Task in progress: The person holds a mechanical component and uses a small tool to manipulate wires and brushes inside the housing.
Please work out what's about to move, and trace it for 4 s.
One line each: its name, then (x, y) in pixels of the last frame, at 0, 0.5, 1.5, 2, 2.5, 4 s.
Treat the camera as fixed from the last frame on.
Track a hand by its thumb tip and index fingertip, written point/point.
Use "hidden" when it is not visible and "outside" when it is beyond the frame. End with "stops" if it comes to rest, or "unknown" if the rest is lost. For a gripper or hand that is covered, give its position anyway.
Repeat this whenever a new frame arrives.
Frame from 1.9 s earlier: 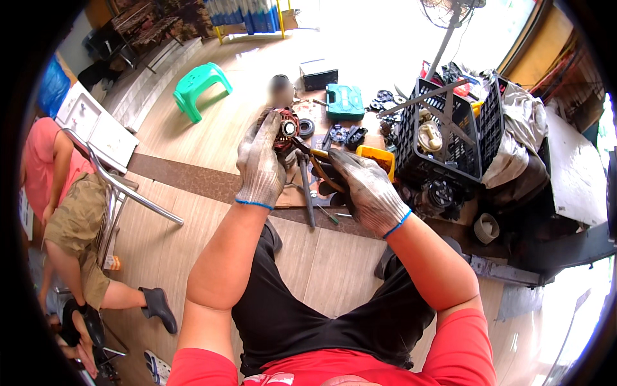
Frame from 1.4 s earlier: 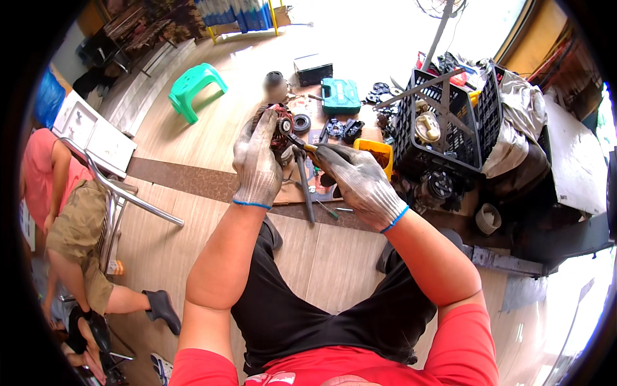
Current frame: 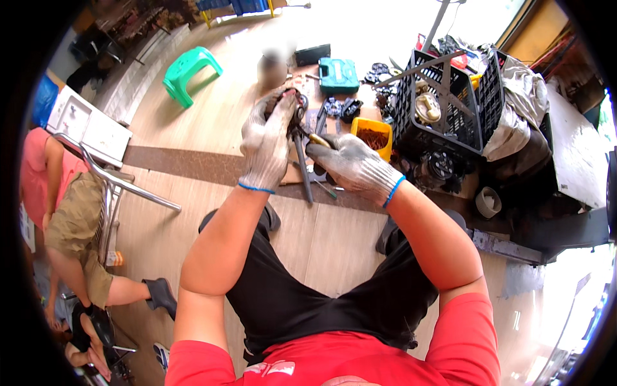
copper-wound motor stator: (290, 106) (289, 108) (265, 115) (285, 118) (323, 136) (339, 187)
left hand: (285, 98)/(288, 92) (277, 93)/(282, 89) (245, 95)/(255, 95) (275, 99)/(283, 101) (308, 124)/(308, 115) (296, 115)/(303, 107)
right hand: (308, 152)/(309, 155) (324, 143)/(322, 143) (367, 166)/(379, 163) (328, 122)/(318, 119) (325, 126)/(314, 123) (355, 129)/(345, 120)

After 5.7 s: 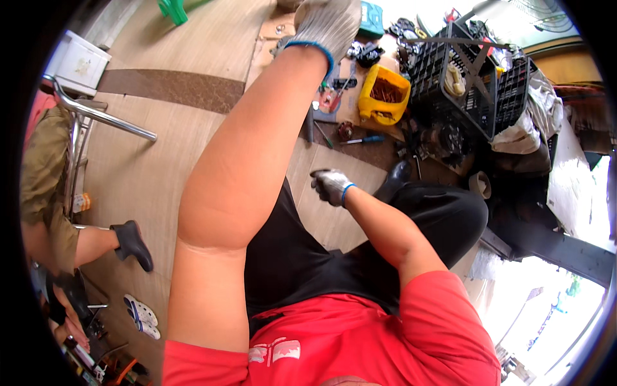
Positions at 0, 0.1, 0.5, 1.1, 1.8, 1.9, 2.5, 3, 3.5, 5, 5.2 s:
thin copper wire: hidden hidden (339, 27) (343, 35) (345, 35) (353, 50) (372, 52) (369, 36) (370, 34) (376, 36) hidden
left hand: outside outside outside outside outside (363, 3)/(373, 19) (374, 38)/(374, 50) (360, 9)/(372, 14) (353, 1)/(368, 5) (364, 6)/(381, 12) outside
right hand: (312, 171)/(308, 175) (318, 138)/(312, 139) (355, 70)/(341, 63) (340, 68)/(330, 63) (358, 70)/(352, 74) (369, 69)/(363, 72) (387, 58)/(379, 53) (368, 57)/(354, 51) (370, 66)/(359, 67) (384, 54)/(380, 52) (362, 55)/(359, 51)

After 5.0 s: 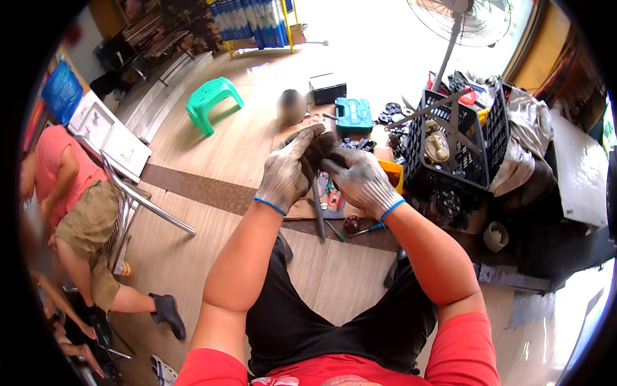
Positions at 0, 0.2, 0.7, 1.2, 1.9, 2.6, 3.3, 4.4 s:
thin copper wire: (319, 151) hidden hidden hidden (323, 171) (317, 150) (299, 151) (318, 172)
left hand: (305, 131)/(320, 129) (291, 130)/(304, 121) (300, 117)/(311, 125) (311, 143)/(320, 146) (313, 148)/(330, 163) (305, 133)/(319, 133) (280, 127)/(297, 128) (308, 148)/(323, 161)
right hand: (325, 163)/(327, 160) (316, 167)/(316, 163) (339, 161)/(333, 161) (328, 167)/(328, 167) (337, 155)/(334, 156) (326, 160)/(324, 159) (312, 177)/(311, 178) (328, 162)/(330, 158)

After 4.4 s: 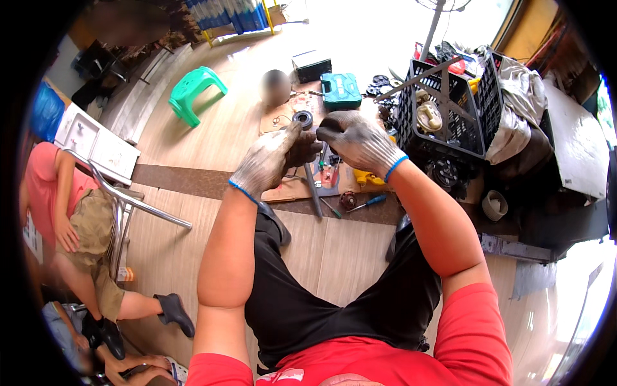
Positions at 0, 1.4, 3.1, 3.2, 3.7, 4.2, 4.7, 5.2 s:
thin copper wire: (308, 148) (315, 154) (308, 154) (312, 150) (307, 140) (290, 122) (314, 154) (305, 137)
left hand: (296, 123)/(313, 135) (298, 128)/(317, 139) (303, 139)/(314, 147) (304, 144)/(311, 141) (303, 134)/(306, 130) (257, 106)/(291, 102) (280, 118)/(317, 150) (278, 109)/(310, 126)
right hand: (318, 136)/(320, 132) (322, 153)/(320, 149) (319, 136)/(322, 135) (318, 133)/(322, 132) (314, 132)/(316, 131) (306, 153)/(306, 155) (324, 151)/(330, 152) (314, 140)/(313, 139)

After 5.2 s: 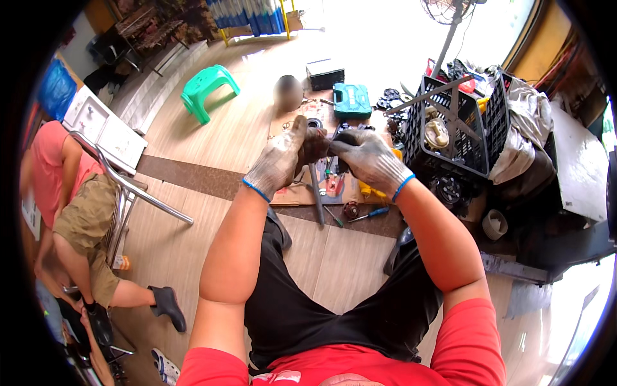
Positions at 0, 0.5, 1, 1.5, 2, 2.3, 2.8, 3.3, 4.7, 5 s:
thin copper wire: (320, 144) (306, 128) (323, 167) (316, 139) (309, 129) (300, 130) (321, 170) (320, 148) (319, 166) (316, 138)
left hand: (297, 114)/(325, 134) (266, 107)/(311, 111) (318, 131)/(331, 169) (298, 117)/(320, 131) (293, 114)/(314, 112) (270, 109)/(299, 111) (312, 127)/(329, 166) (304, 120)/(324, 143) (308, 143)/(313, 155) (288, 112)/(316, 129)
right hand: (329, 147)/(327, 146) (320, 166)/(317, 166) (339, 153)/(336, 156) (327, 148)/(326, 150) (320, 160)/(320, 162) (319, 162)/(321, 165) (338, 162)/(335, 161) (331, 145)/(328, 149) (337, 153)/(334, 148) (328, 154)/(321, 150)

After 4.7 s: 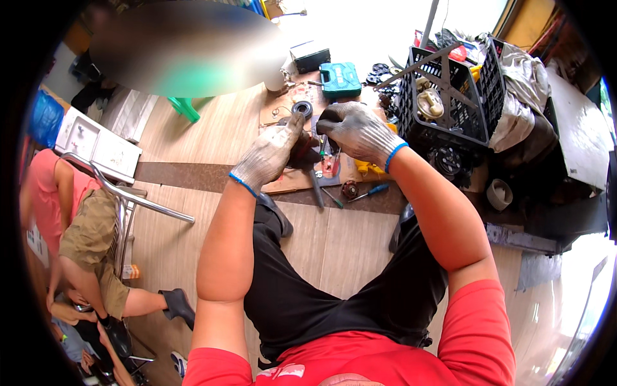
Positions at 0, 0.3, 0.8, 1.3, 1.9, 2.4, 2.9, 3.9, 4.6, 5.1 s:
thin copper wire: (308, 148) (301, 119) (287, 115) (288, 118) (308, 136) (290, 116) (291, 127) (287, 121) (282, 114) (308, 146)
left hand: (293, 125)/(302, 137) (269, 96)/(301, 110) (246, 98)/(290, 97) (249, 90)/(294, 110) (301, 105)/(309, 131) (245, 97)/(294, 97) (259, 93)/(295, 128) (269, 104)/(291, 102) (259, 97)/(285, 107) (304, 115)/(305, 139)
right hand: (325, 132)/(322, 127) (315, 133)/(308, 130) (306, 139)/(307, 139) (312, 147)/(316, 150) (318, 124)/(318, 134) (302, 142)/(299, 147) (312, 150)/(315, 150) (302, 144)/(304, 152) (304, 153)/(306, 155) (326, 136)/(323, 137)

